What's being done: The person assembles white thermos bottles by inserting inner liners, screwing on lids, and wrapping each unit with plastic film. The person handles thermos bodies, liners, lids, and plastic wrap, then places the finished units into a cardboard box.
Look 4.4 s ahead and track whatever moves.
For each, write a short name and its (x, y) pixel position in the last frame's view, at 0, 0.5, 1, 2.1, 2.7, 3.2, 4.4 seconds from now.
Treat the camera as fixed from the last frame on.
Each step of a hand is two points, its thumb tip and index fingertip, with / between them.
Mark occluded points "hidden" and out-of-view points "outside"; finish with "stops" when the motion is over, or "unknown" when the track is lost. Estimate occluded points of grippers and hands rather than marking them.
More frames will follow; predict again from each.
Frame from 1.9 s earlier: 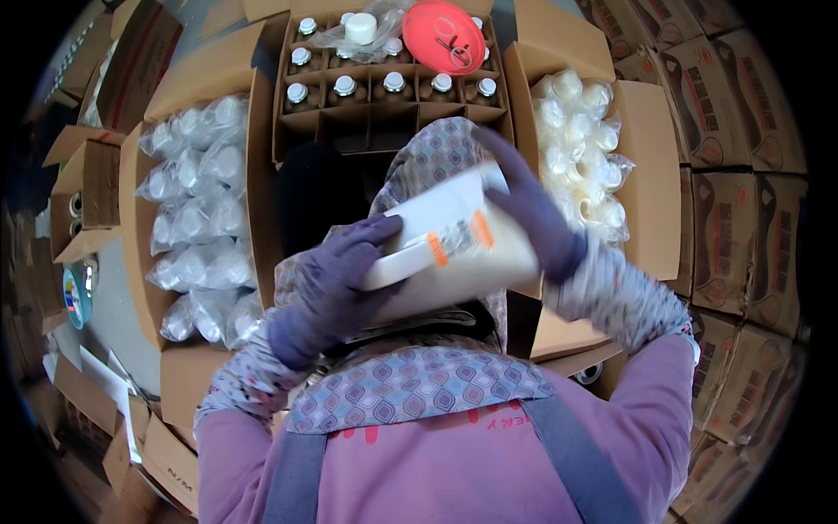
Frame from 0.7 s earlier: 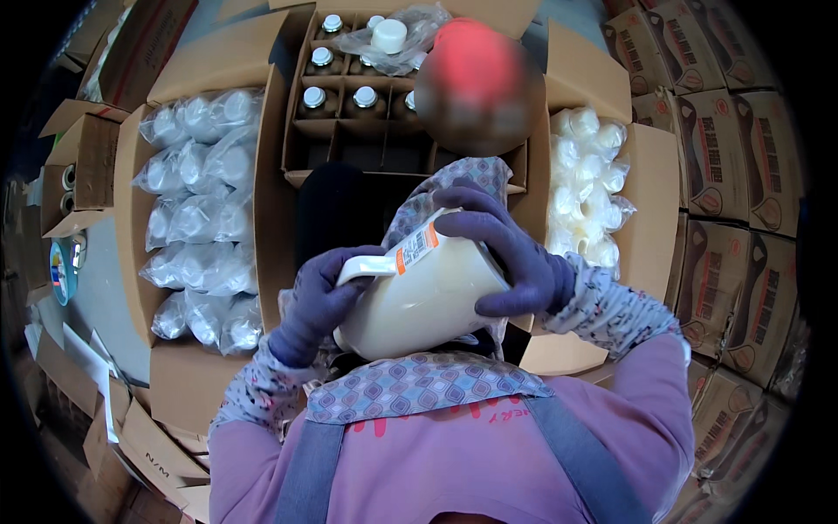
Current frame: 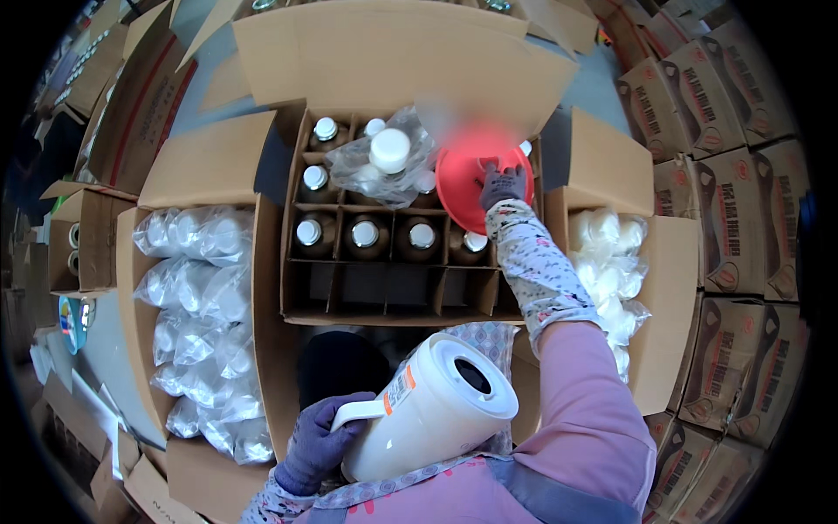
white thermos body with handle: (426, 413) (409, 426) (389, 479) (346, 340) (244, 354) (411, 442) (408, 432)
white threaded thermos base: (471, 376) (452, 394) (430, 468) hidden (146, 332) hidden hidden
small metal tool: hidden (530, 173) outside hidden hidden (505, 180) (505, 180)
white cup lid: (390, 149) (390, 149) (390, 149) (381, 158) (431, 388) (422, 324) (402, 307)
clear plastic bag: (380, 165) (380, 165) (380, 165) (380, 165) (380, 165) (380, 165) (401, 263)
left hand: (365, 421)/(369, 399) (339, 428)/(345, 410) (335, 456)/(351, 439) (320, 394)/(330, 372) (266, 406)/(288, 361) (352, 417)/(369, 411) (309, 321)/(313, 297)
right hand: (482, 186)/(493, 167) (559, 181)/(549, 170) outside (397, 161)/(379, 122) (434, 395)/(456, 332) (388, 305)/(385, 284) (512, 379)/(485, 374)

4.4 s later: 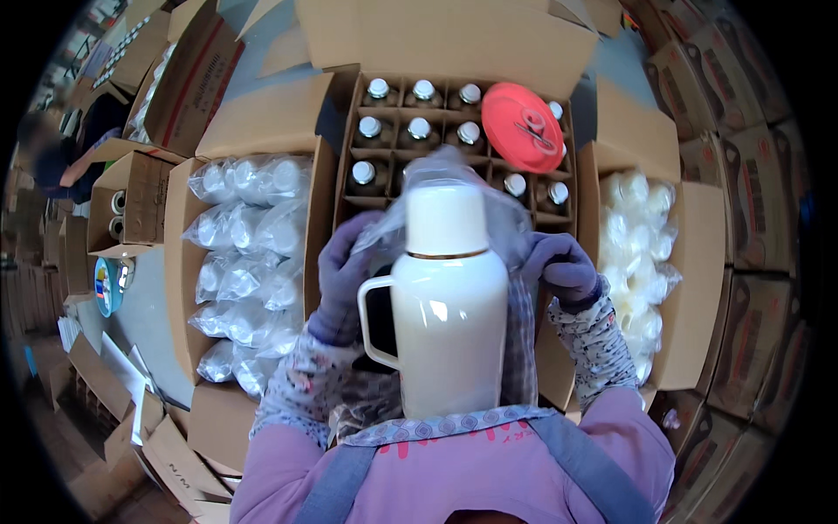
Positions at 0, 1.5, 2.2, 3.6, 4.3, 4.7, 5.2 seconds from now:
white thermos body with handle: (449, 334) (446, 381) (447, 359) (606, 179) stops
white cup lid: (446, 219) (426, 252) (471, 242) (609, 168) stops
clear plastic bag: (445, 183) (470, 244) (441, 310) (608, 173) stops
clear plastic bag: hidden hidden (639, 365) (639, 365) (632, 361) (631, 361) (666, 359)
white cup lid: hidden hidden (642, 366) (642, 366) (636, 362) (637, 363) (699, 338)
left hand: (361, 230)/(366, 209) (364, 339)/(361, 308) (350, 408)/(352, 381) (492, 366)/(511, 349) (494, 356)/(505, 336) (488, 351)/(499, 331) (502, 359)/(520, 337)
right hand: (548, 276)/(523, 274) (511, 402)/(504, 394) (500, 434)/(498, 426) (577, 177)/(581, 181) (619, 355)/(623, 350) (582, 373)/(590, 371) (667, 389)/(673, 379)

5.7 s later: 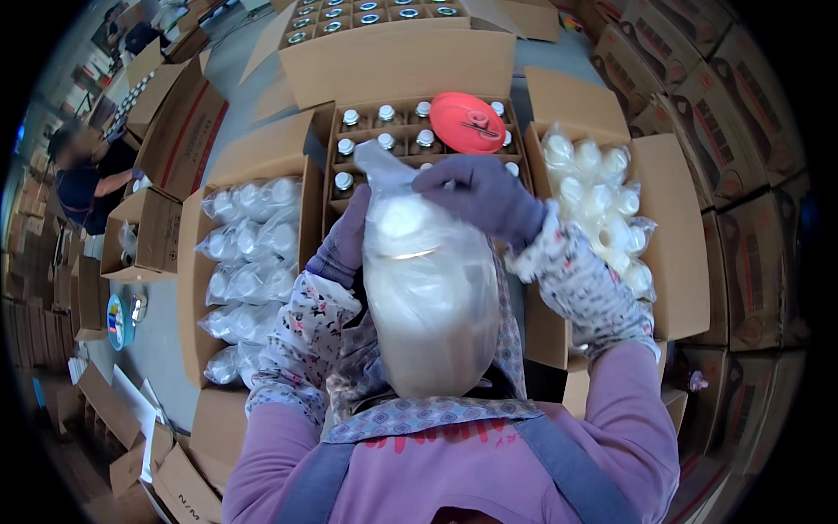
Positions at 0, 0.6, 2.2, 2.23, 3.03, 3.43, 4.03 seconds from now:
white thermos body with handle: (429, 314) (410, 307) (372, 366) (371, 365) (438, 338) stops
clear plastic bag: (422, 269) (477, 104) (503, 194) stops
white cup lid: (403, 223) (380, 206) (489, 191) (486, 188) hidden hidden hidden
silver glass liner: (344, 183) (344, 183) (344, 183) (344, 183) (328, 159) (364, 163) (429, 141)
left hand: (356, 187)/(408, 182) (343, 190)/(382, 186) (267, 337)/(291, 299) (272, 331)/(296, 297) (347, 242)/(332, 189) (361, 170)/(318, 145) (416, 181)/(398, 134)
right hand: (432, 189)/(431, 154) (530, 111)/(531, 109) (476, 179)/(476, 166) (466, 169)/(467, 159) (348, 173)/(335, 124) (430, 155)/(458, 130) (508, 169)/(500, 142)

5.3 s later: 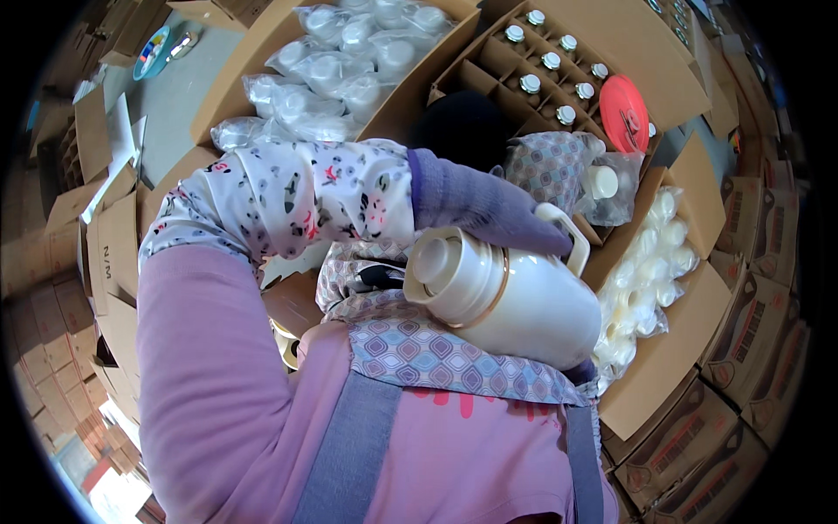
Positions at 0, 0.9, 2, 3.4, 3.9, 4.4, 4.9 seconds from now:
white thermos body with handle: (511, 299) (446, 275) (497, 252) (469, 281) stops
white threaded thermos base: hidden hidden hidden (617, 402) (667, 339) (675, 341) (641, 348)
left hand: (575, 251)/(533, 246) (453, 262)/(500, 212) (540, 295)/(569, 262) (653, 390)/(645, 380) (685, 326)/(698, 304) (665, 336)/(692, 325) (589, 332)/(615, 370)
right hand: (557, 315)/(558, 285) (510, 325)/(508, 293) (375, 357)/(377, 358) (555, 383)/(641, 426) (606, 360)/(715, 326) (610, 353)/(727, 357) (659, 393)/(658, 311)

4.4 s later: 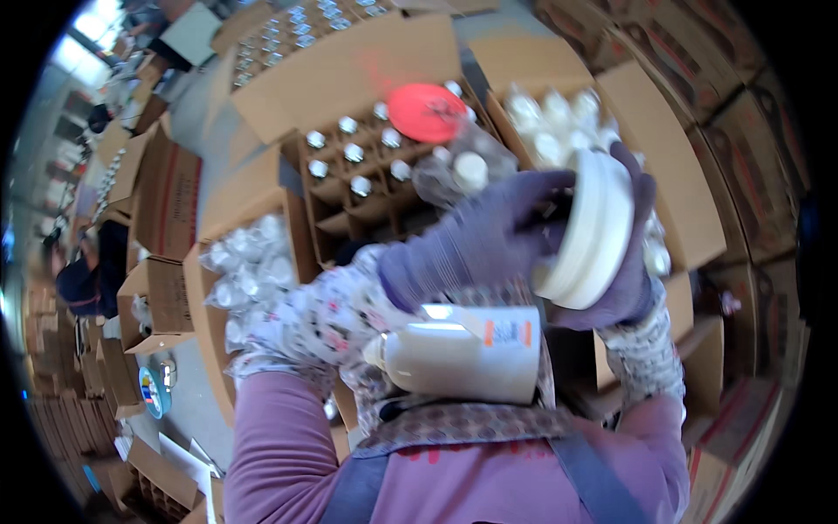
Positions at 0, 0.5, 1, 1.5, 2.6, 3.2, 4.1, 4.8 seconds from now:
small metal tool: (443, 113) (443, 113) (443, 113) (443, 113) (443, 113) (443, 113) (443, 114) (450, 260)
white thermos body with handle: (458, 354) (458, 354) (475, 345) (462, 342) (448, 310) (437, 304) (406, 282) (436, 326)
white threaded thermos base: (587, 229) (585, 261) (560, 334) (529, 328) (468, 264) (427, 239) (416, 229) (457, 269)
left hand: (572, 242)/(587, 194) (533, 308)/(581, 305) (454, 341)/(450, 296) (433, 322)/(437, 300) (391, 345)/(382, 329) (395, 325)/(384, 312) (337, 286)/(355, 268) (388, 348)/(381, 324)
right hand: (558, 305)/(645, 157) (639, 265)/(573, 213) (559, 384)/(566, 276) (547, 384)/(500, 284) (448, 268)/(446, 194) (420, 263)/(404, 240) (447, 95)/(443, 101) (453, 256)/(449, 245)

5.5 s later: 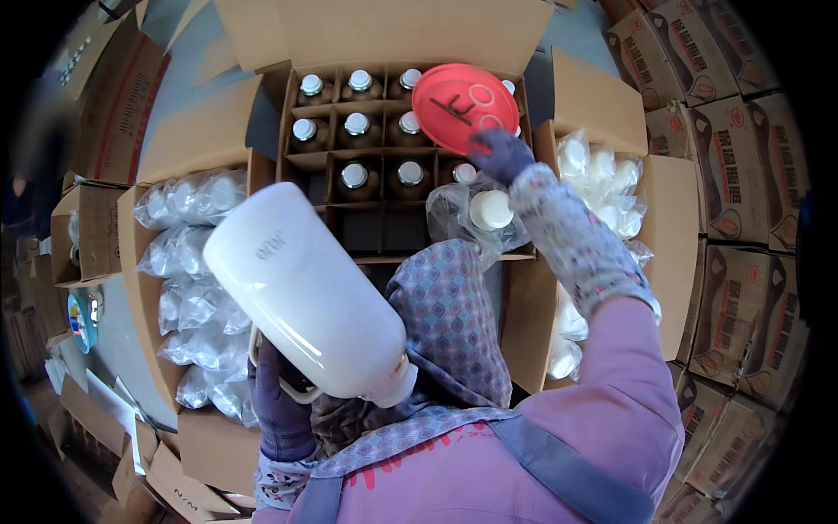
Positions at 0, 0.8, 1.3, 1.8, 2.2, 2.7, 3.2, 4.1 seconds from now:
white thermos body with handle: (312, 295) (341, 385) (413, 390) (421, 366) (404, 375) (397, 375) (526, 403) (562, 338)
clear plastic bag: (478, 216) (478, 216) (485, 209) (408, 200) (362, 294) (420, 334) (554, 401) (573, 336)
white cup lid: (491, 210) (446, 248) (401, 286) (415, 264) (369, 282) (389, 260) (598, 370) (574, 327)
white threaded thermos base: (371, 445) (271, 470) hidden hidden hidden hidden hidden hidden
left hand: (264, 344)/(276, 318) (414, 404)/(434, 376) (339, 391)/(358, 392) (362, 210)/(362, 193) (318, 351)/(322, 323) (318, 421)/(311, 388) (495, 474)/(541, 445) (522, 396)/(548, 377)
right hand: (473, 155)/(473, 137) (442, 285)/(418, 265) (474, 196)/(486, 167) (461, 262)/(452, 237) (473, 390)/(463, 380) (480, 448)/(479, 433) (567, 417)/(560, 420) (561, 341)/(563, 342)

